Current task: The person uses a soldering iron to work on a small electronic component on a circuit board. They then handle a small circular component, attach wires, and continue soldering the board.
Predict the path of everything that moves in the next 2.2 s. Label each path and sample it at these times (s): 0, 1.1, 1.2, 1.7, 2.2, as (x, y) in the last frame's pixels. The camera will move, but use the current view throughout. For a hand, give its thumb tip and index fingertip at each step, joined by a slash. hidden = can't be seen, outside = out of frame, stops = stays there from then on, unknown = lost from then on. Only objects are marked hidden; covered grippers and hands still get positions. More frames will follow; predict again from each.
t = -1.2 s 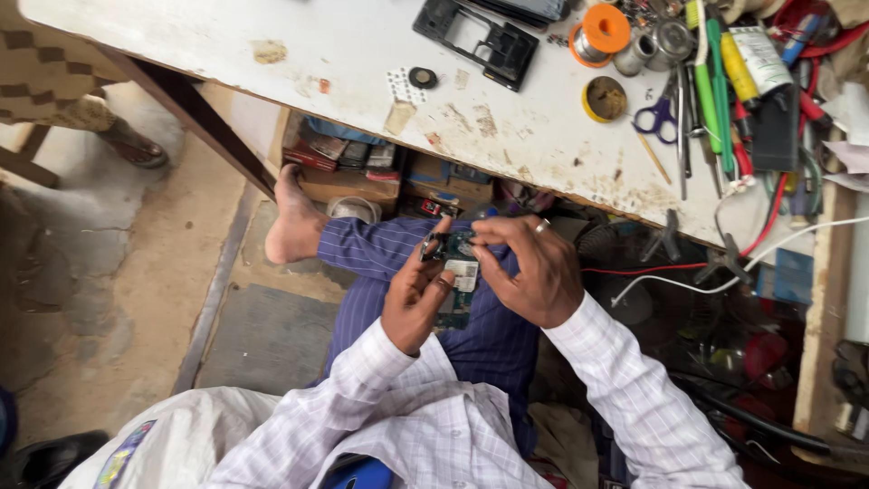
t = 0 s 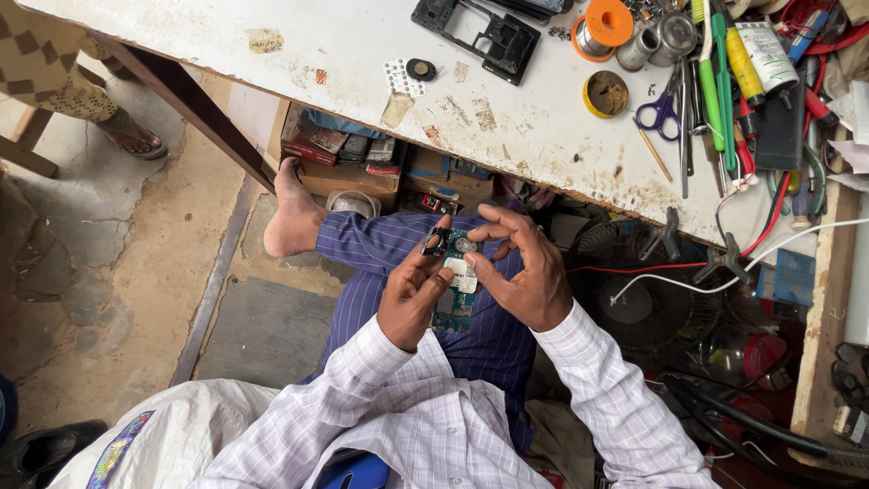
left hand: (451, 274)/(445, 223) (454, 272)/(446, 216) (456, 273)/(451, 216) (461, 278)/(454, 224) (457, 270)/(460, 232)
right hand: (470, 260)/(487, 208) (469, 270)/(475, 240) (458, 286)/(478, 243) (479, 271)/(482, 233) (477, 271)/(482, 233)

